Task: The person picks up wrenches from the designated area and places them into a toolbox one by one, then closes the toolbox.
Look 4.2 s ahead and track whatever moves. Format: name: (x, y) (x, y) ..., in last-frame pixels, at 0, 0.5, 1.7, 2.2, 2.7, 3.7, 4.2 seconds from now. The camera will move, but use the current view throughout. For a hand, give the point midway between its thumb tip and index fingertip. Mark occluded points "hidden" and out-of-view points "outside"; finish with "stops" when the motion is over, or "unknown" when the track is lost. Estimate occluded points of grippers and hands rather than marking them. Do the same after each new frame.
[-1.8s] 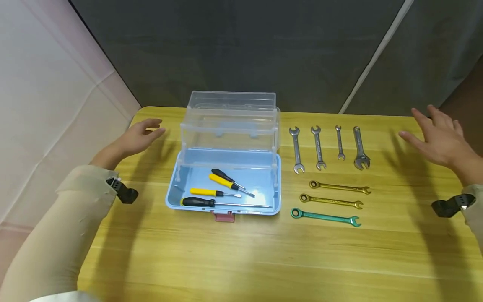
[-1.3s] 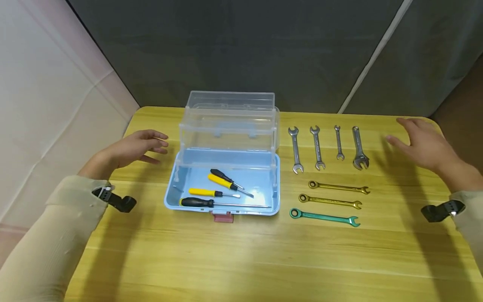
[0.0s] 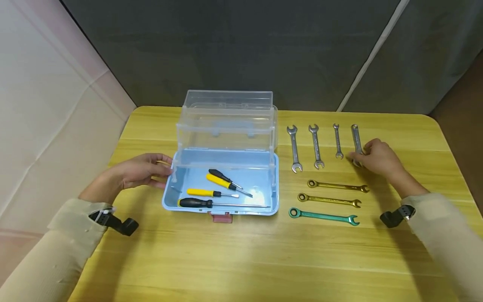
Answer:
silver adjustable wrench: (358, 147) (360, 147) (361, 146) (363, 146) (363, 143) (358, 111) (341, 96)
right hand: (344, 158) (344, 163) (353, 153) (353, 151) (355, 147) (350, 117) (333, 101)

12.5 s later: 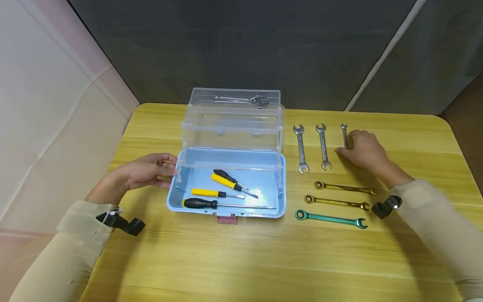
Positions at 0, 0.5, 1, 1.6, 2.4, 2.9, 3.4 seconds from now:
small silver open-end wrench: (346, 141) (349, 140) (349, 140) (353, 138) (355, 132) (349, 121) (338, 106)
right hand: (332, 146) (341, 147) (344, 155) (346, 144) (349, 134) (345, 122) (336, 108)

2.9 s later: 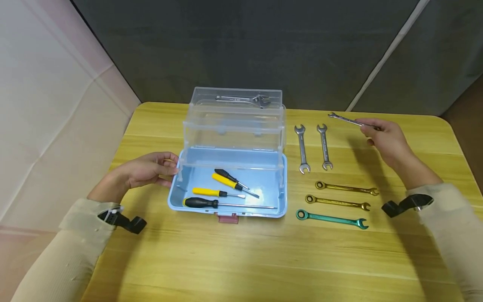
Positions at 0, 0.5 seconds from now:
small silver open-end wrench: (350, 121) (340, 106)
right hand: (346, 123) (338, 108)

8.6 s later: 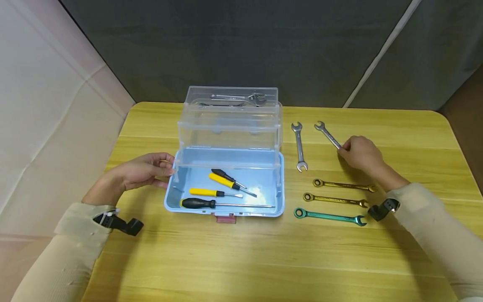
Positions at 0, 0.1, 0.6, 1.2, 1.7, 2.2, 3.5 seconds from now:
medium silver open-end wrench: (334, 141) (334, 141) (338, 138) (342, 131) (342, 126) (338, 115) (287, 101)
right hand: (329, 151) (329, 153) (334, 143) (334, 133) (336, 128) (332, 117) (284, 103)

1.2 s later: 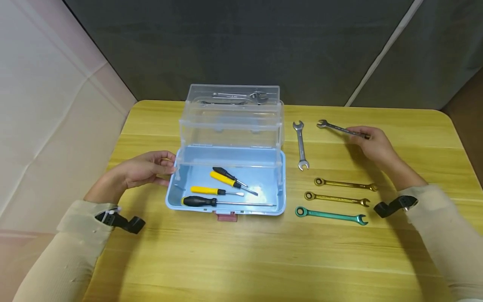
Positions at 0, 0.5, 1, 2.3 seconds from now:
medium silver open-end wrench: (343, 130) (344, 125) (340, 114) (288, 99)
right hand: (336, 132) (338, 127) (334, 116) (285, 101)

